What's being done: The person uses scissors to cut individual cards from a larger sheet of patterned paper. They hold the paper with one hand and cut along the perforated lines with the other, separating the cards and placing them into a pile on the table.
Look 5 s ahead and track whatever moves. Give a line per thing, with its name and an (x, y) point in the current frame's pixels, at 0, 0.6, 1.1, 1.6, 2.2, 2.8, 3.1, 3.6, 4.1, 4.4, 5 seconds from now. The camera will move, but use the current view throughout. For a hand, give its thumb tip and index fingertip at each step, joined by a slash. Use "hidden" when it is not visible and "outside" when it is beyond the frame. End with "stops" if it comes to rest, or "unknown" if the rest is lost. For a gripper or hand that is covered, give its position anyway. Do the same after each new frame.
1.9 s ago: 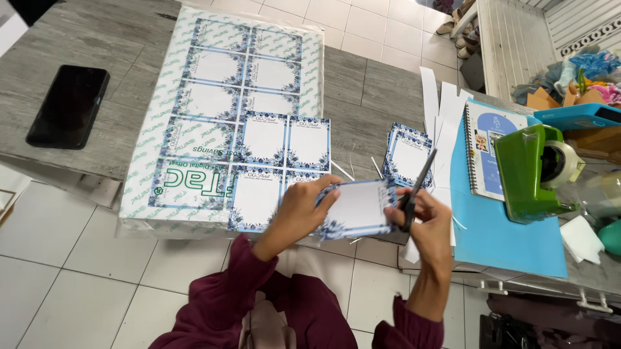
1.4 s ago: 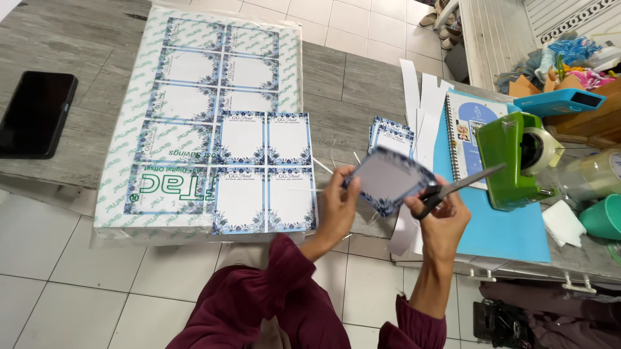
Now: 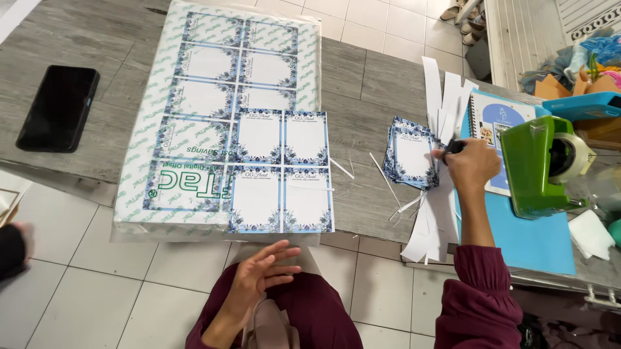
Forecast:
black-handled scissors: (450, 146) (303, 198) (372, 167) (384, 186) (350, 197) (353, 257) (332, 255) (331, 240) (329, 229) stops
small blue floral card: (414, 157) (402, 160) stops
sheet of four blue floral cards: (282, 166) (279, 166) (284, 175) (289, 170) (273, 168) (273, 131) (295, 136) (290, 125) (282, 116) stops
left hand: (272, 256)/(288, 242) (285, 224)/(294, 240) (280, 234)/(275, 256) (301, 240)/(309, 244) (285, 235)/(301, 262) (281, 238)/(307, 213) (322, 213)/(311, 268) (309, 222)/(317, 199) (305, 197)/(319, 211) (311, 211)/(312, 214) (308, 199)/(315, 217)
right hand: (427, 148)/(450, 153) (290, 211)/(292, 192) (360, 177)/(374, 166) (358, 192)/(367, 181) (321, 210)/(334, 193) (337, 291)/(336, 231) (306, 279)/(310, 243) (306, 257)/(311, 236) (306, 248)/(310, 229) stops

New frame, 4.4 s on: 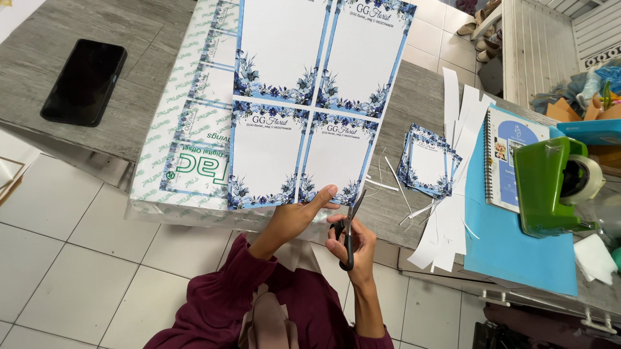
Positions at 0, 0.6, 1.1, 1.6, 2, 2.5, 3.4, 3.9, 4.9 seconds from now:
black-handled scissors: (348, 223) (346, 223) (345, 223) (347, 224) (347, 227) (348, 228) (350, 231) (351, 232) (352, 236)
sheet of four blue floral cards: (312, 109) (311, 109) (310, 110) (314, 112) (318, 117) (320, 122) (320, 127) (316, 132) (311, 136)
left hand: (336, 203)/(334, 206) (334, 191)/(335, 210) (331, 189)/(336, 216) (331, 193)/(333, 219) (332, 199)/(333, 195) (336, 200)/(338, 216) (335, 203)/(324, 234) (332, 208)/(323, 237) (328, 210)/(314, 238)
right hand: (322, 239)/(329, 221) (320, 238)/(329, 226) (323, 237)/(329, 233) (324, 240)/(331, 235) (326, 238)/(332, 234) (335, 244)/(333, 233) (338, 239)/(333, 231) (339, 239)/(334, 228) (336, 233)/(339, 233)

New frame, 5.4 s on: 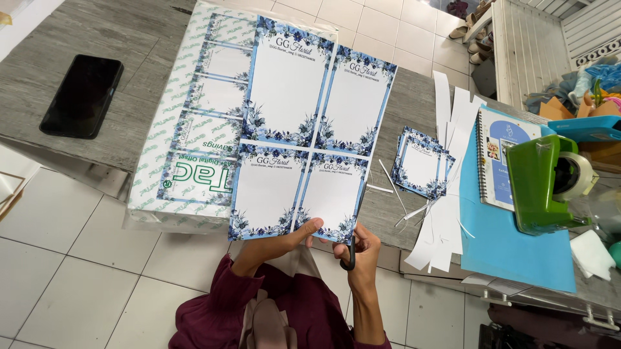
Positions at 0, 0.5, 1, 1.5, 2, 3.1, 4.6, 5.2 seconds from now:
black-handled scissors: (350, 245) (351, 249) (351, 254) (352, 256) (353, 256) (358, 242) (364, 233) (364, 233)
sheet of four blue floral cards: (311, 149) (314, 149) (318, 160) (317, 165) (314, 167) (316, 173) (318, 181) (319, 184)
left hand: (321, 221)/(306, 246) (321, 223)/(327, 221) (324, 238)/(309, 230) (323, 241)/(323, 254) (322, 239)/(323, 259) (320, 245)/(324, 265) (322, 253)/(316, 276) (321, 254)/(325, 273)
right hand: (339, 248)/(338, 240) (331, 239)/(339, 241) (327, 240)/(336, 236) (340, 242)/(344, 246) (332, 235)/(336, 235) (337, 232)/(340, 234) (343, 224)/(342, 221) (342, 220)/(341, 216)

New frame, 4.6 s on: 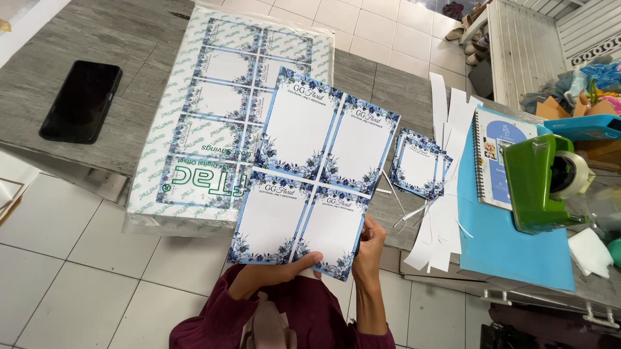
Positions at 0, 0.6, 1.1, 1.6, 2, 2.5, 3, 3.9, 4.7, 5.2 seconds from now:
sheet of four blue floral cards: (316, 183) (317, 186) (319, 189) (321, 193) (321, 196) (320, 199) (321, 202) (323, 206) stops
left hand: (322, 255)/(316, 278) (320, 256)/(325, 275) (322, 258)/(325, 275) (322, 262)/(319, 288) (317, 264)/(314, 266) (318, 267)/(313, 268) (318, 269)/(314, 270) (321, 273)/(321, 288) (317, 270)/(319, 303) (320, 277)/(319, 295)
right hand: (342, 225)/(341, 222) (341, 222)/(340, 218) (348, 222)/(358, 238) (346, 219)/(346, 219) (344, 218)/(347, 208) (344, 216)/(349, 209) (346, 214)/(350, 209) (352, 211)/(355, 203) (355, 204)/(359, 194) (362, 199)/(362, 200)

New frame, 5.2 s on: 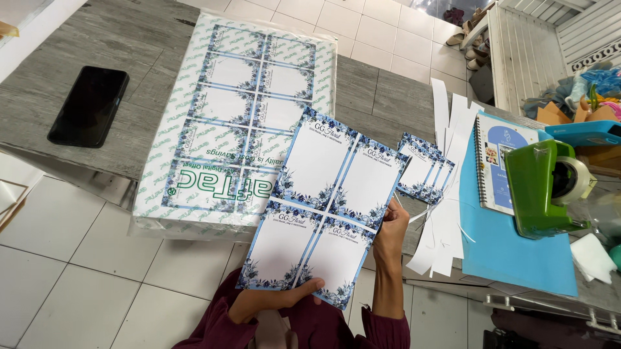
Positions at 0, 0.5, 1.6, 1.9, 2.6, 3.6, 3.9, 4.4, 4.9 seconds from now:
black-handled scissors: hidden hidden (388, 209) (400, 207) (397, 210) (324, 245) (327, 242) stops
sheet of four blue floral cards: (325, 213) (316, 207) (311, 146) (333, 138) (325, 145) (332, 131) (343, 136) (349, 140) (348, 140)
left hand: (323, 282)/(322, 300) (317, 271)/(321, 303) (331, 213)/(324, 239) (315, 198)/(320, 214) (310, 204)/(314, 229) (321, 204)/(321, 234) (324, 208)/(327, 234) (329, 213)/(330, 236) (328, 213)/(328, 228)
right hand: (364, 204)/(365, 205) (363, 193)/(360, 200) (354, 220)/(368, 204) (364, 211)/(382, 198) (362, 212)/(381, 200) (296, 265)/(305, 249) (303, 258)/(312, 244) (306, 265)/(313, 246) (306, 260)/(315, 250)

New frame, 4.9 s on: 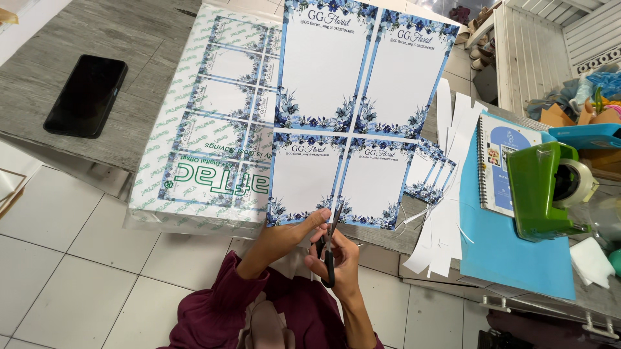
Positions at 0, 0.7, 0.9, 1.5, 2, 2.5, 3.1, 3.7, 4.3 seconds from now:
black-handled scissors: (328, 240) (326, 238) (327, 237) (328, 236) (330, 234) (336, 230) (333, 235) stops
sheet of four blue floral cards: (349, 135) (347, 133) (346, 132) (352, 138) (342, 138) (335, 141) (332, 146) (343, 144) (345, 147)
left hand: (328, 209)/(327, 224) (324, 207)/(325, 210) (324, 207)/(325, 211) (329, 212)/(318, 233) (329, 222)/(303, 234) (297, 177)/(297, 147) (310, 193)/(303, 154) (313, 189)/(306, 148) (316, 192)/(309, 150)
right hand: (303, 255)/(313, 245) (302, 249)/(313, 250) (303, 248)/(313, 251) (303, 247)/(315, 249) (307, 244)/(317, 246) (314, 241)/(325, 241) (311, 246)/(322, 246) stops

